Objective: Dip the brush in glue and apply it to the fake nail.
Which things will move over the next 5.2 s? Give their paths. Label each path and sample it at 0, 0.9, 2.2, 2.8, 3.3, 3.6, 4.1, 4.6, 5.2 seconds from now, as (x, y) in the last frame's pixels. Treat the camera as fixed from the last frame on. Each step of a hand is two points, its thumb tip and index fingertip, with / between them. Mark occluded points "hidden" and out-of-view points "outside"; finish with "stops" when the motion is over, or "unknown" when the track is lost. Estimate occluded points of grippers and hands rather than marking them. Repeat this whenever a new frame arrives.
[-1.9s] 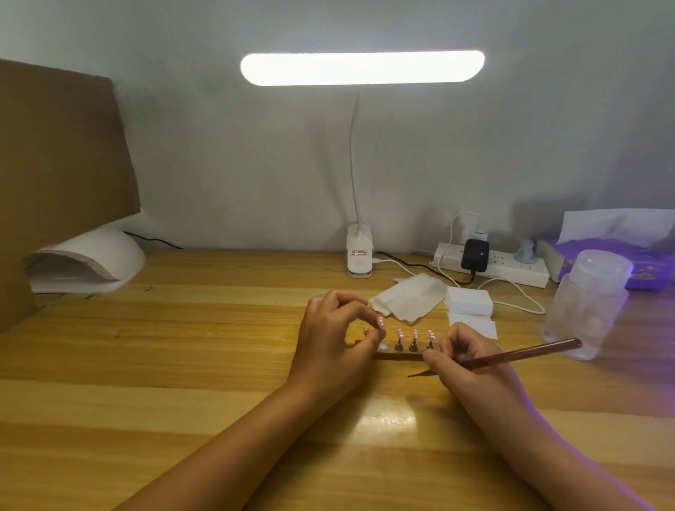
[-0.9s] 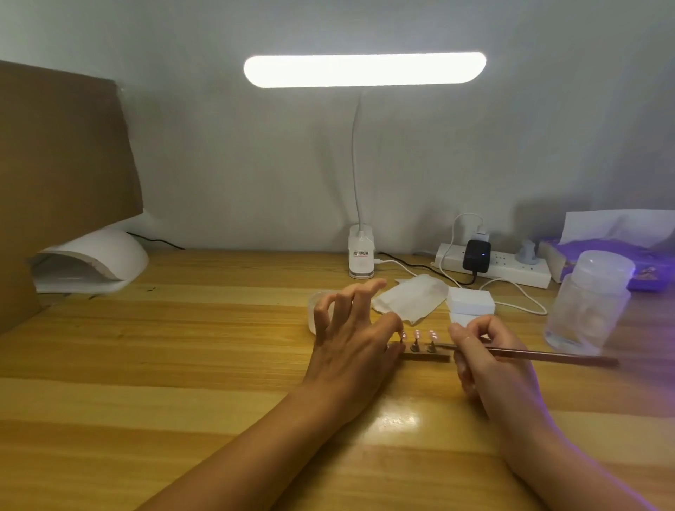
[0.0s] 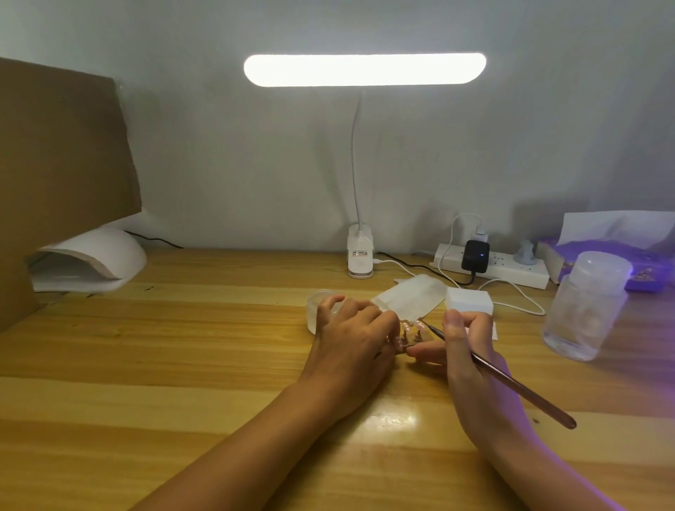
rose-gold nail brush: (499, 374) (497, 370) (469, 366) (450, 361) (465, 369) (474, 377) (503, 358) (502, 366) (484, 364)
wooden nail holder strip: (404, 338) (389, 334) stops
small frosted glue jar: (320, 311) (320, 311) (382, 341) (385, 348) (384, 345) (305, 306) (299, 315) stops
pink fake nail on metal peg: (397, 339) (382, 355) hidden hidden hidden (381, 357) (383, 353) (396, 358) (400, 362)
pink fake nail on metal peg: (406, 333) (395, 321) (397, 316) stops
left hand: (396, 339)/(396, 337) (389, 358)/(386, 351) (389, 364)/(369, 313) (396, 372)/(377, 318) (397, 372)/(375, 316) (328, 313)/(287, 288) (387, 352)/(371, 336) (398, 362)/(398, 358) (404, 366)/(401, 361)
right hand: (458, 309)/(441, 317) (432, 299)/(423, 317) (424, 348)/(438, 338) (402, 353)/(418, 351) (413, 346)/(428, 351) (422, 344)/(419, 337) (439, 333)/(441, 348) (428, 330)/(436, 344) (416, 356)/(427, 363)

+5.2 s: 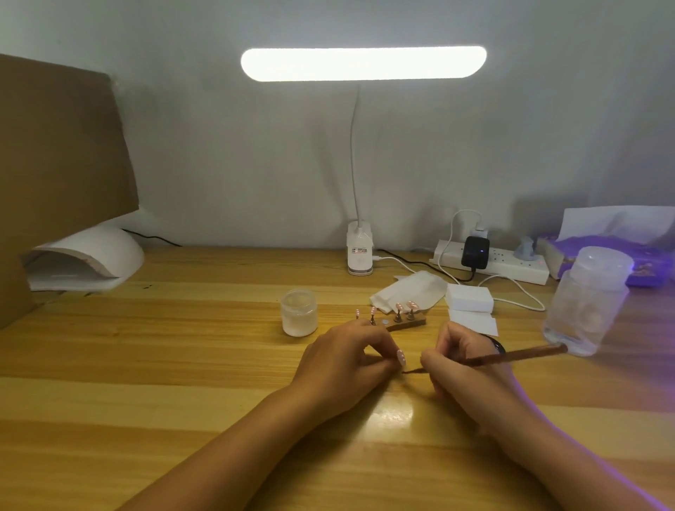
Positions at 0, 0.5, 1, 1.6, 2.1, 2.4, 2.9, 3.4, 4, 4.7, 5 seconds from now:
right hand: (417, 352)/(428, 359) (407, 347)/(424, 354) (415, 346)/(434, 352) (408, 347)/(426, 351) (409, 350)/(426, 349) (404, 351)/(422, 349) (417, 335)/(422, 344) (415, 340)/(430, 352) (409, 345)/(423, 353) stops

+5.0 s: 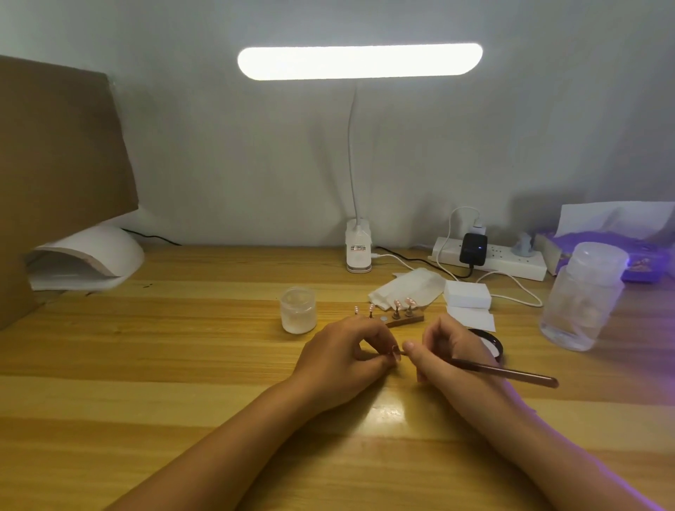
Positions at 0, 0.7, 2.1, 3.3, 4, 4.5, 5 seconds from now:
rose-gold nail brush: (478, 367) (484, 353) (478, 361) (474, 362) (480, 365) (485, 363) (472, 348)
right hand: (403, 342)/(420, 350) (413, 346)/(429, 355) (414, 340)/(427, 347) (412, 353)/(426, 358) (409, 336)/(423, 346) (410, 339)/(425, 350) (418, 327)/(412, 339)

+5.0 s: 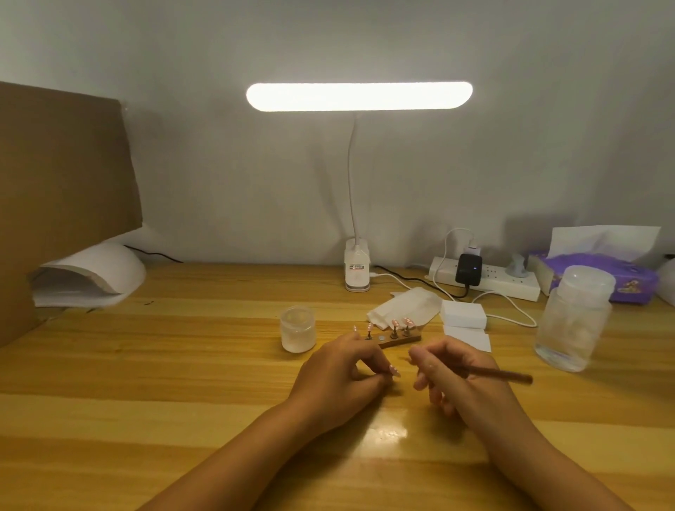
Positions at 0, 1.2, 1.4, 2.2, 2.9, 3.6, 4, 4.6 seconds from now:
rose-gold nail brush: (467, 369) (495, 381) (447, 402) (467, 386) (451, 395) (444, 393) (438, 401) (437, 405)
wooden nail holder strip: (386, 341) (386, 341) (386, 341) (385, 342) (399, 376) (401, 374) (394, 365) (390, 347)
pink fake nail on metal peg: (369, 331) (369, 331) (369, 331) (369, 334) (387, 370) (388, 370) (379, 354) (372, 334)
pink fake nail on metal peg: (393, 371) (397, 374) (401, 379) (436, 352) (413, 358) (404, 368) (394, 353) (389, 346)
pink fake nail on metal peg: (394, 330) (394, 330) (394, 330) (395, 331) (405, 349) (417, 368) (413, 366) (406, 366)
left hand: (392, 378)/(394, 376) (404, 379)/(397, 359) (410, 387)/(399, 362) (381, 356)/(362, 310) (390, 390)/(393, 362) (387, 383)/(388, 356) (378, 367)/(372, 343) (412, 380)/(407, 364)
right hand: (415, 348)/(409, 359) (434, 333)/(428, 337) (391, 394)/(399, 357) (427, 367)/(440, 335) (409, 375)/(417, 339) (416, 386)/(415, 343) (412, 384)/(410, 348) (399, 381)/(402, 351)

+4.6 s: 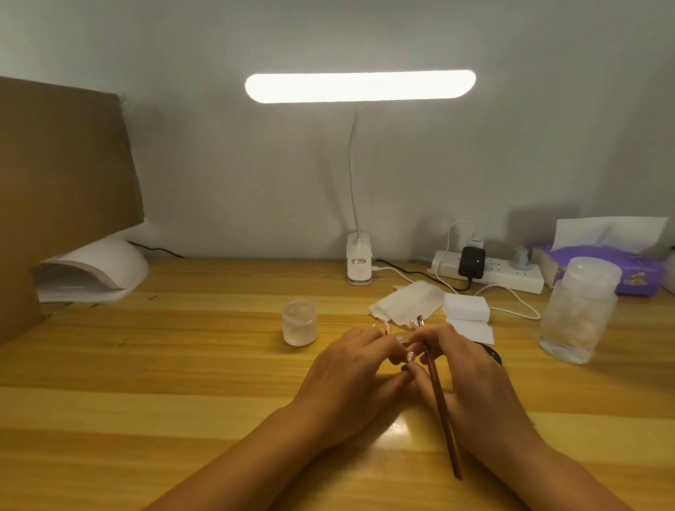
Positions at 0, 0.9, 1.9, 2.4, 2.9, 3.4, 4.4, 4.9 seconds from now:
rose-gold nail brush: (440, 397) (482, 379) (481, 378) (453, 364) (421, 314) (327, 292) (432, 300) (471, 361)
pink fake nail on metal peg: (409, 358) (395, 367) (383, 357) (377, 355) stops
left hand: (414, 372)/(410, 356) (396, 372)/(397, 366) (381, 355)/(384, 353) (379, 355)/(383, 353) (381, 359)/(385, 355) (380, 349)/(377, 353) (380, 358)/(383, 355) (384, 361)/(384, 358)
right hand: (402, 373)/(405, 344) (409, 356)/(422, 361) (409, 350)/(421, 357) (426, 352)/(426, 346) (405, 318)/(406, 311) (315, 286)/(321, 284) (398, 287)/(413, 300) (405, 339)/(413, 349)

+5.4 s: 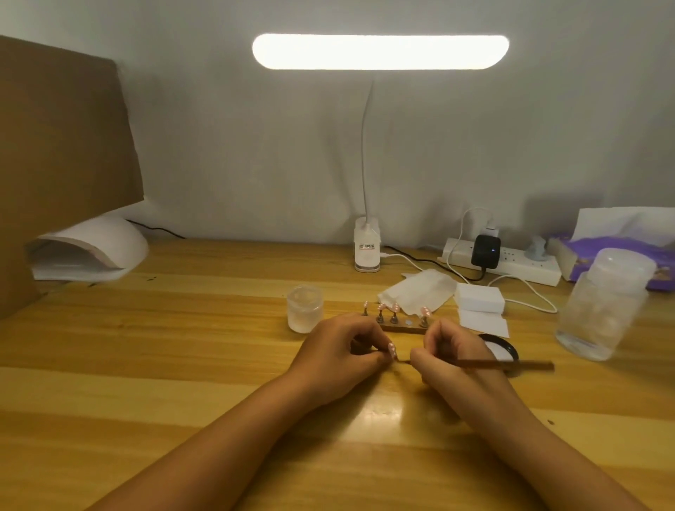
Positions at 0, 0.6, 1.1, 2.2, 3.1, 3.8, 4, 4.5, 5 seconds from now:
rose-gold nail brush: (475, 363) (477, 363) (477, 363) (453, 370) (451, 371) (495, 361) (499, 349) (492, 349) (505, 354)
wooden nail holder strip: (398, 327) (398, 327) (398, 327) (395, 325) (402, 348) stops
pink fake nail on metal peg: (381, 313) (381, 313) (381, 313) (380, 314) (397, 341) (388, 335) stops
pink fake nail on metal peg: (394, 314) (394, 314) (394, 314) (395, 314) (412, 340) (403, 333) stops
pink fake nail on metal peg: (391, 351) (393, 349) (393, 349) (420, 330) (427, 338) (416, 331) stops
left hand: (394, 355)/(395, 351) (395, 355)/(399, 349) (393, 355)/(397, 349) (388, 340)/(386, 295) (385, 349)/(391, 332) (379, 347)/(391, 325) (379, 344)/(391, 327) (380, 350)/(397, 328) (382, 350)/(396, 329)
right hand: (406, 349)/(418, 355) (408, 347)/(421, 351) (406, 352)/(418, 357) (412, 340)/(422, 313) (425, 348)/(425, 321) (433, 315)/(430, 320) (438, 315)/(440, 324) (434, 312)/(438, 326) (436, 320)/(447, 337)

